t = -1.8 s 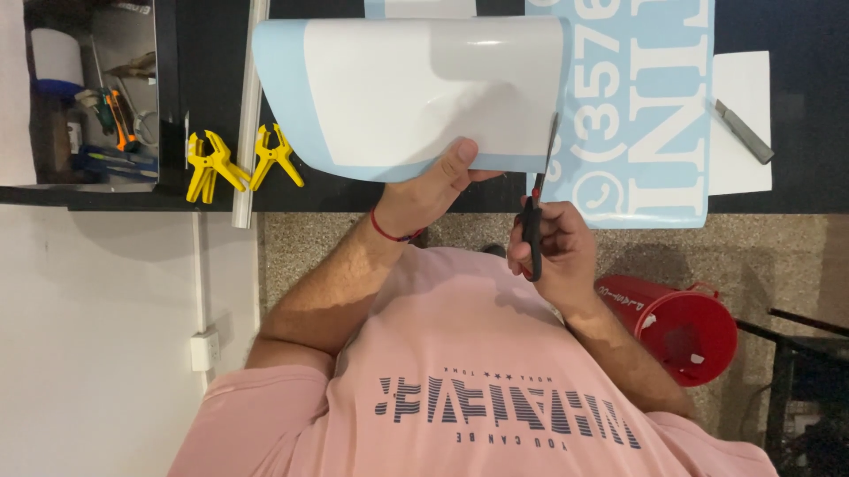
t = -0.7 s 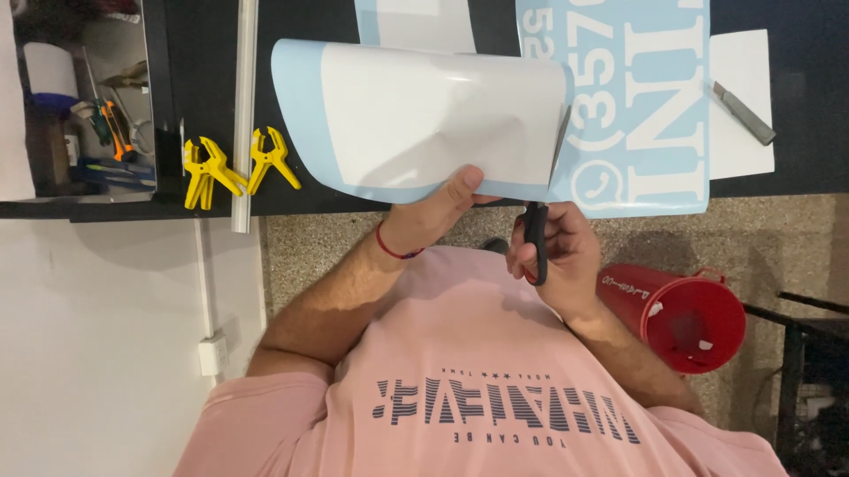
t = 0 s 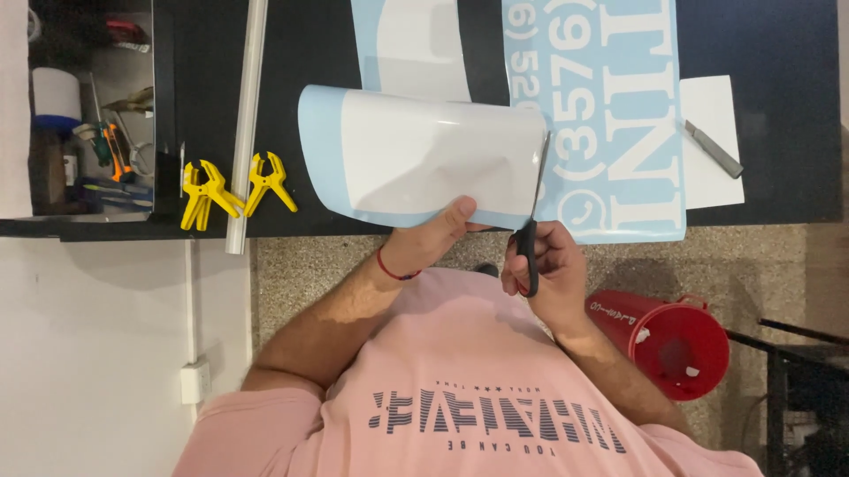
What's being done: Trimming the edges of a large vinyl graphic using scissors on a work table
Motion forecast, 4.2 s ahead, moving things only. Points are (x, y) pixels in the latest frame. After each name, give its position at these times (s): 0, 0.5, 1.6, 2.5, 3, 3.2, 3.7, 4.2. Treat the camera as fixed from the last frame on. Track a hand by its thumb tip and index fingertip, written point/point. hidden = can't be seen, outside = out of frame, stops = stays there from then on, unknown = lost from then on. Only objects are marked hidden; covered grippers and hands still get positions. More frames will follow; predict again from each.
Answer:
white vinyl graphic with light blue border: (424, 156) (426, 164) (460, 157) (438, 132) (437, 145) (438, 149) (440, 160) (434, 138)
black-handled scissors: (533, 219) (536, 218) (606, 183) (561, 233) stops
left hand: (474, 198)/(497, 175) (469, 194)/(488, 179) (410, 167)/(365, 84) (367, 148)/(310, 44) (368, 162)/(315, 67) (370, 168)/(318, 77) (372, 172)/(332, 76) (369, 161)/(323, 84)
right hand: (515, 257)/(521, 238) (528, 267)/(518, 234) (546, 212)/(574, 191) (563, 280)/(545, 252) (560, 282)/(539, 238) (551, 278)/(544, 229) (543, 274)/(558, 213) (544, 272)/(530, 260)

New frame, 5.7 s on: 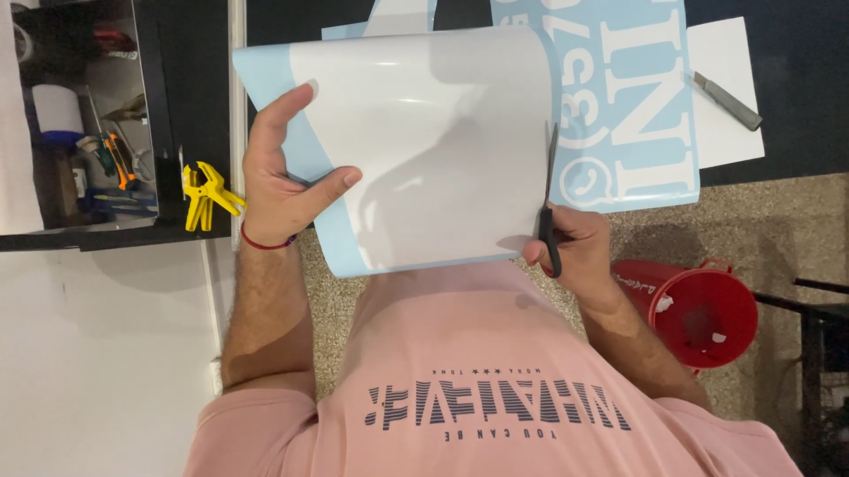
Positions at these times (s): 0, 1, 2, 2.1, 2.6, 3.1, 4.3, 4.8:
white vinyl graphic with light blue border: (411, 148) (420, 166) (421, 166) (420, 165) (418, 173) (418, 175) (427, 169) (460, 187)
black-handled scissors: (547, 205) (548, 207) (551, 201) (550, 199) (547, 200) (544, 197) (540, 184) (529, 181)
left hand: (353, 169)/(305, 92) (363, 189)/(317, 113) (369, 194)/(326, 124) (369, 195)/(325, 125) (364, 198)/(325, 131) (366, 202)/(330, 136) (331, 202)/(301, 119) (376, 112)/(377, 104)
right hand: (529, 249)/(528, 238) (525, 254)/(527, 215) (529, 246)/(529, 219) (529, 246)/(531, 219) (524, 248)/(527, 216) (519, 246)/(527, 213) (506, 230)/(520, 211) (513, 226)/(516, 210)

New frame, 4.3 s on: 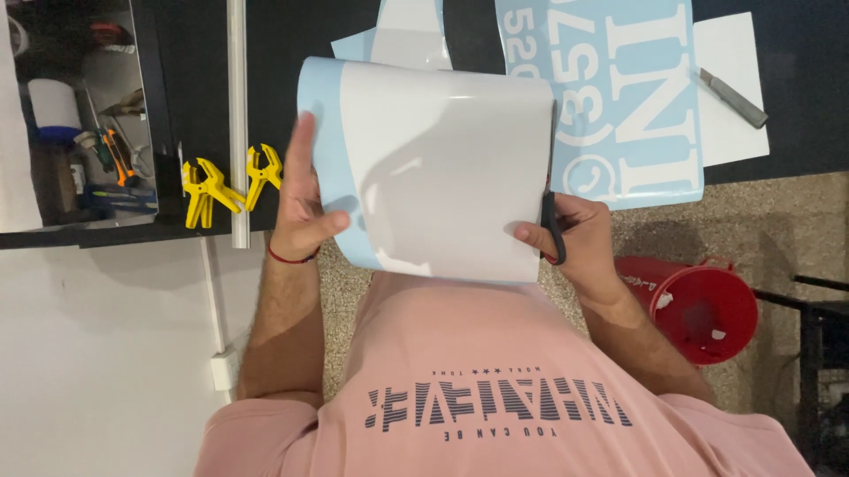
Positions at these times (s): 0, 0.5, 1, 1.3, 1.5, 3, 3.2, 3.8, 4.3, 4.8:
white vinyl graphic with light blue border: (431, 170) (462, 186) (456, 61) (419, 89) (421, 104) (401, 107) (399, 111) (400, 97) stops
black-handled scissors: (549, 188) (545, 191) (524, 149) (490, 167) (484, 194) (687, 147) (736, 137) (712, 155) stops
gray utility knife: (735, 99) (735, 99) (735, 99) (735, 99) (735, 99) (735, 99) (735, 99) (725, 99) outside outside
left hand: (338, 204)/(307, 120) (380, 112)/(380, 103) outside (337, 54)/(333, 14) (399, 120)/(386, 89) (397, 161)/(384, 119) (398, 152)/(379, 110) (390, 151)/(373, 108) (399, 139)/(378, 108) outside
right hand: (513, 232)/(526, 213) (518, 228)/(522, 212) (490, 185)/(500, 171) (471, 191)/(477, 181) (461, 205)/(470, 197) (663, 176)/(693, 156) (713, 161)/(731, 156) (738, 127)/(739, 113) (652, 14)/outside (446, 10)/outside

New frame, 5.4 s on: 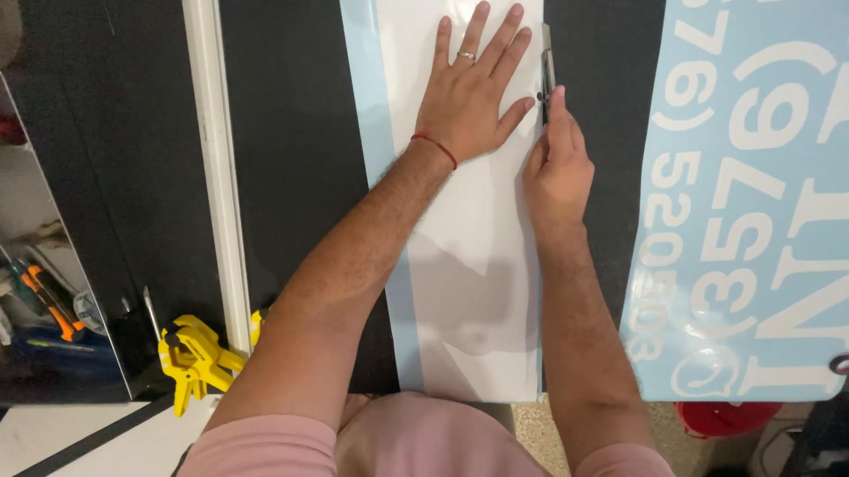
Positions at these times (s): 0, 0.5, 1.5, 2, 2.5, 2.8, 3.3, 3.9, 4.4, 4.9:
white vinyl graphic with light blue border: (458, 192) (458, 192) (458, 192) (458, 192) (454, 234) (451, 265) (472, 286) (487, 330) (470, 305) (470, 305)
black-handled scissors: (840, 364) (840, 364) (840, 364) (840, 364) outside outside (652, 415) (555, 373) (543, 348) (536, 336)
gray utility knife: (548, 77) (543, 76) (541, 91) (613, 171) (635, 240) stops
right hand: (548, 135)/(560, 93) (550, 139)/(553, 92) (551, 153)/(556, 109) (615, 231)/(639, 206) (846, 348)/outside outside (647, 457)/(658, 415) (551, 379)/(558, 353) (536, 360)/(539, 346) (532, 363)/(537, 358)

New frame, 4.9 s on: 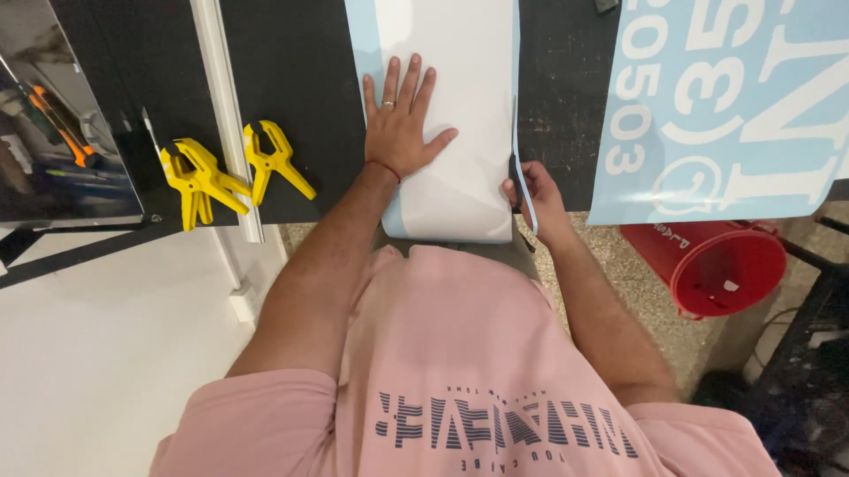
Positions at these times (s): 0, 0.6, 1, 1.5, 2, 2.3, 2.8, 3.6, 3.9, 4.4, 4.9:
black-handled scissors: (513, 162) (512, 157) (511, 141) (511, 139) (509, 118) (509, 113) (507, 98) (506, 69) (505, 61) (504, 40) (501, 19)
right hand: (506, 179)/(513, 182) (507, 182)/(513, 181) (507, 168)/(513, 168) (506, 168)/(513, 168) (506, 149)/(513, 149) (506, 147)/(515, 146) (503, 131)/(514, 132) (504, 105)/(513, 108) (502, 98)/(513, 101) (502, 79)/(513, 82) (503, 58)/(511, 66)

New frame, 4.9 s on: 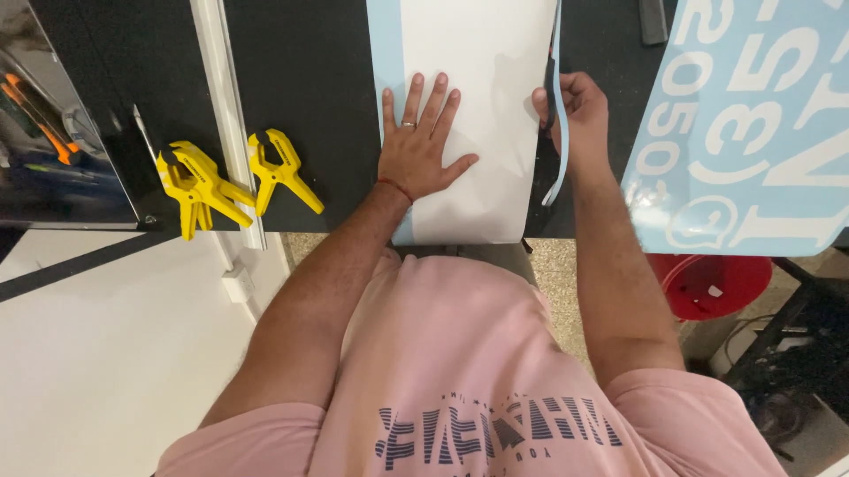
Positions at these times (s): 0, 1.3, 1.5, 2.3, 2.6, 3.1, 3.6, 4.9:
black-handled scissors: (550, 64) (557, 64) (551, 117) (551, 97) (549, 102) (553, 98) (557, 83) (570, 21)
left hand: (477, 154)/(457, 89) (476, 168)/(458, 104) (474, 209)/(461, 152) (505, 46)/outside stops
right hand: (537, 86)/(544, 90) (535, 97)/(551, 90) (526, 152)/(546, 137) (538, 133)/(546, 128) (536, 130)/(541, 128) (537, 123)/(546, 125) (540, 104)/(550, 112) (554, 51)/(561, 59)

